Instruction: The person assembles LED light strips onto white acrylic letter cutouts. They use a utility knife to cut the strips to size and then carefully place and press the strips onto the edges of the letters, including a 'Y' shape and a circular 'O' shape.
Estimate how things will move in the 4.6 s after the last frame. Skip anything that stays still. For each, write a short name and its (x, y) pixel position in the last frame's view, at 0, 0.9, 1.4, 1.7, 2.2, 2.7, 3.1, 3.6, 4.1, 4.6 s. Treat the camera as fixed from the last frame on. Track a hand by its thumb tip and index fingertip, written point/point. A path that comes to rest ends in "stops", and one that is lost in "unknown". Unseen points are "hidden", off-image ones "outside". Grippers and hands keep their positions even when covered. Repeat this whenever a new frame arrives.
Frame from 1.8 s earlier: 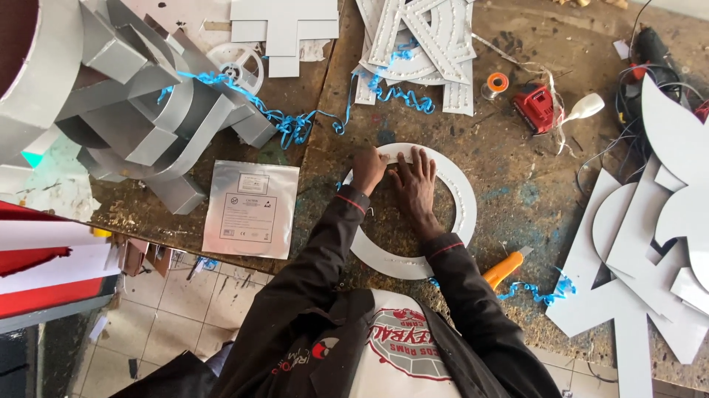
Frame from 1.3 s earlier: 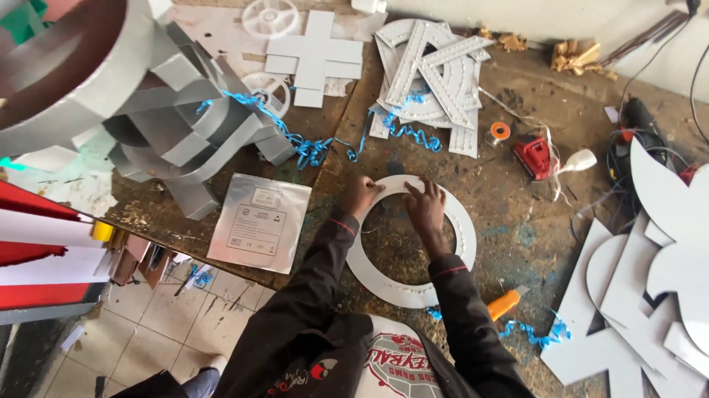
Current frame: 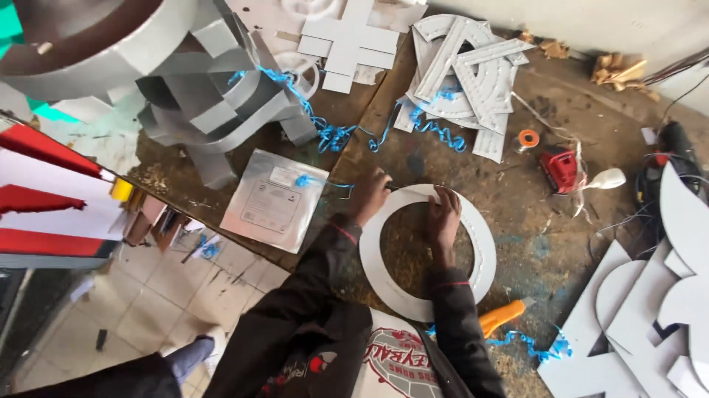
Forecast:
white LED strip: (414, 192) (427, 195) (407, 192) (401, 195) (401, 192) (404, 192) (403, 191) (400, 189) (407, 190) (399, 193)
left hand: (388, 191)/(390, 180) (413, 195)/(410, 193) (385, 194)/(386, 198) (379, 191)/(377, 204) (375, 192)/(375, 200) (390, 196)/(390, 202) (378, 197)/(372, 203) (375, 185)/(374, 197) (393, 181)/(388, 191) (377, 198)/(372, 204)
right hand: (430, 196)/(434, 186) (426, 208)/(441, 195) (412, 201)/(429, 186) (404, 204)/(427, 185) (398, 205)/(423, 185) (401, 202)/(427, 182) (401, 202)/(426, 182) (401, 204)/(421, 187) (412, 193)/(418, 194) (418, 193)/(416, 191)

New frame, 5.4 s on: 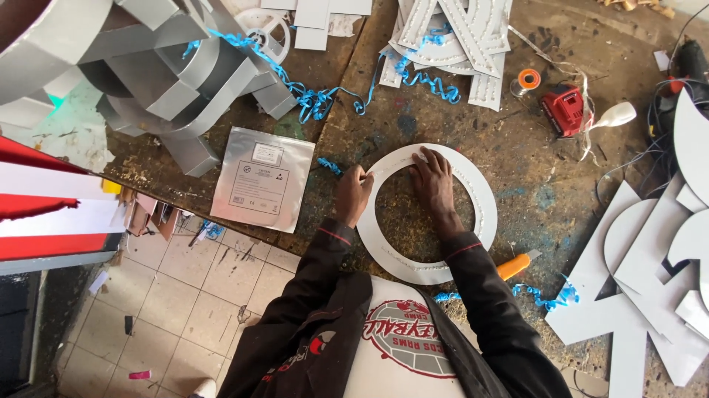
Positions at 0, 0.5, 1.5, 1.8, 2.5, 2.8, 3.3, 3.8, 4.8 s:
white LED strip: (394, 164) (395, 166) (389, 166) (386, 174) (410, 160) (417, 161) (425, 165) (414, 167) (407, 163)
short curl of blue backing tape: (329, 166) (329, 166) (329, 166) (323, 174) (275, 174) stops
left hand: (369, 172)/(364, 181) (371, 175)/(366, 181) (370, 178)/(360, 185) (334, 189)/(331, 192) (379, 148)/(376, 147) (389, 154)/(389, 158) (409, 167)/(409, 169) (386, 166)/(389, 168) (378, 165)/(384, 160)
right hand: (409, 168)/(413, 154) (406, 171)/(413, 155) (403, 168)/(401, 154) (422, 171)/(426, 158) (437, 174)/(448, 166) (435, 174)/(441, 165) (436, 176)/(439, 167) (436, 174)/(439, 165) (427, 176)/(431, 163)

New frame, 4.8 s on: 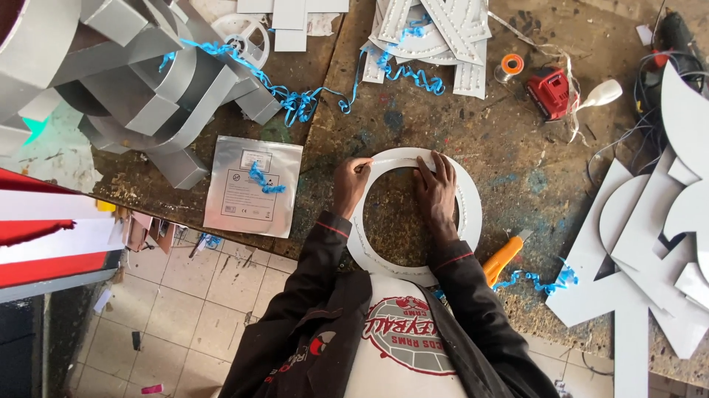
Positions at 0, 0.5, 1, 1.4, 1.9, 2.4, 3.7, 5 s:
white LED strip: (395, 159) (392, 157) (385, 157) (382, 156) (388, 157) (386, 158) (370, 173) (367, 181)
left hand: (367, 164)/(372, 158) (366, 160)/(370, 156) (366, 159)/(370, 160) (363, 161)/(368, 158) (364, 162)/(369, 157) (368, 168)/(372, 163) (360, 178)/(361, 176) (361, 188)/(362, 181)
right hand: (416, 170)/(419, 158) (411, 170)/(416, 154) (397, 160)/(404, 157) (399, 161)/(401, 156) (403, 173)/(419, 155) (384, 184)/(404, 157) (381, 170)/(382, 162) (375, 172)/(374, 169)

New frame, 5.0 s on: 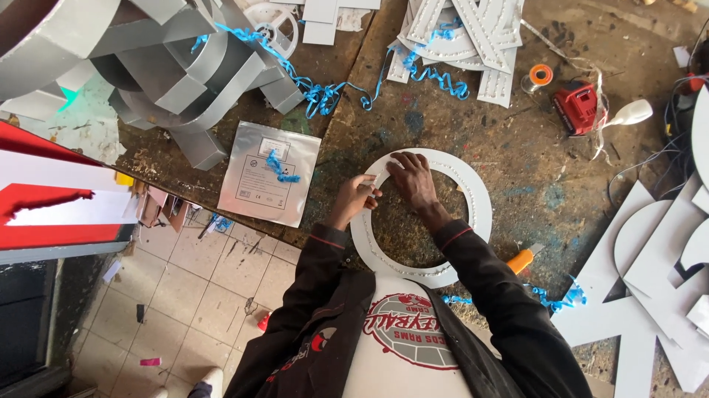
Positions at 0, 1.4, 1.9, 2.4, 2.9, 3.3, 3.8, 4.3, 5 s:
white LED strip: (382, 177) (375, 178) (376, 178) (381, 174) (450, 160) stops
bundle of white LED strip offcuts: (600, 108) (600, 108) (600, 108) (600, 108) (600, 108) (600, 108) (600, 108) (605, 112) (514, 169)
left hand: (374, 184)/(376, 178) (364, 184)/(365, 186) (368, 186)/(366, 187) (355, 195)/(351, 195) (360, 220)/(349, 222) (373, 199)/(364, 193) (392, 162)/(390, 159) (430, 167)/(425, 167) (483, 192)/(481, 183)
right hand: (390, 170)/(389, 167) (380, 176)/(377, 165) (382, 180)/(378, 165) (389, 177)/(388, 160) (406, 165)/(416, 151) (443, 174)/(461, 159) (562, 146)/(567, 144) (597, 139)/(636, 126) (459, 202)/(469, 199)

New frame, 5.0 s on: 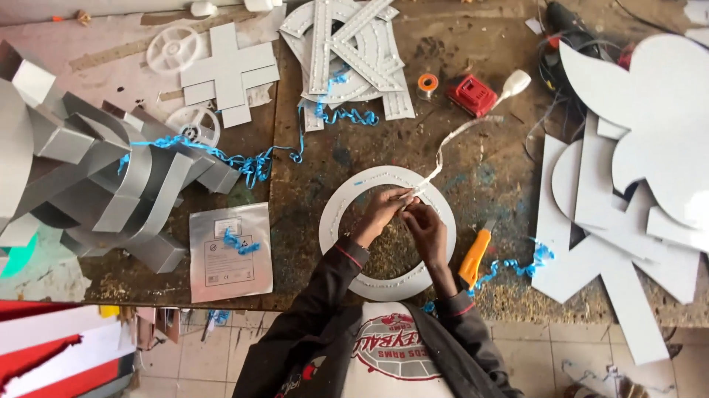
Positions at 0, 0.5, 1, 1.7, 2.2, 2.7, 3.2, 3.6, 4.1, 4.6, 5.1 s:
white LED strip: (383, 176) (383, 176) (383, 176) (383, 176) (383, 176) (371, 178) (372, 177) (366, 177) (362, 180) (362, 174) (359, 174)
bundle of white LED strip offcuts: (436, 166) (439, 176) (412, 196) (409, 211) (544, 79) (503, 118) stops
white plastic LED reel: (192, 130) (192, 130) (192, 130) (192, 130) (192, 130) (192, 130) (192, 130) (192, 130) (192, 130) (197, 127) (219, 115)
left hand: (416, 196)/(414, 189) (402, 214)/(407, 206) (390, 197)/(390, 196) (382, 235)/(387, 246) (345, 232)/(334, 213) (357, 187)/(357, 179) (358, 181)/(360, 180) (360, 189)/(362, 176) (242, 149)/(241, 141) (223, 128)/(219, 124) (242, 110)/(237, 104)
right hand: (399, 212)/(408, 206) (415, 204)/(416, 208) (419, 217)/(421, 218) (388, 247)/(390, 233) (496, 117)/(534, 93) (382, 173)/(380, 166) (387, 178)/(377, 174) (368, 186)/(361, 170) (360, 196)/(358, 177) (358, 190)/(356, 174) (357, 190)/(356, 173)

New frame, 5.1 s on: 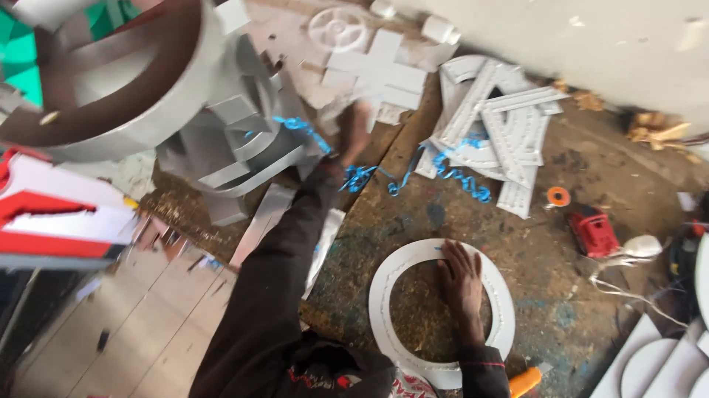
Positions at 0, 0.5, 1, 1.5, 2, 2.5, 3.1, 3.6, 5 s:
white LED strip: (445, 249) (468, 269) stops
white plastic LED reel: (346, 117) (488, 216) (455, 297) (439, 276) (420, 290) (393, 259) (390, 261) (424, 281) (423, 292)
left hand: (368, 125)/(366, 117) (462, 190)/(468, 190) (451, 298)/(455, 294) (444, 301)/(453, 301) (427, 279)/(429, 280) (375, 218)/(381, 216) (357, 221)/(366, 230) (409, 262)/(411, 258) (410, 271)/(405, 271)
right hand: (435, 262)/(441, 244) (468, 266)/(480, 255) (464, 293)/(467, 291) (469, 311)/(483, 282) (433, 328)/(425, 318) (497, 324)/(485, 321) (416, 305)/(402, 300) (452, 376)/(420, 344) (429, 330)/(411, 330)

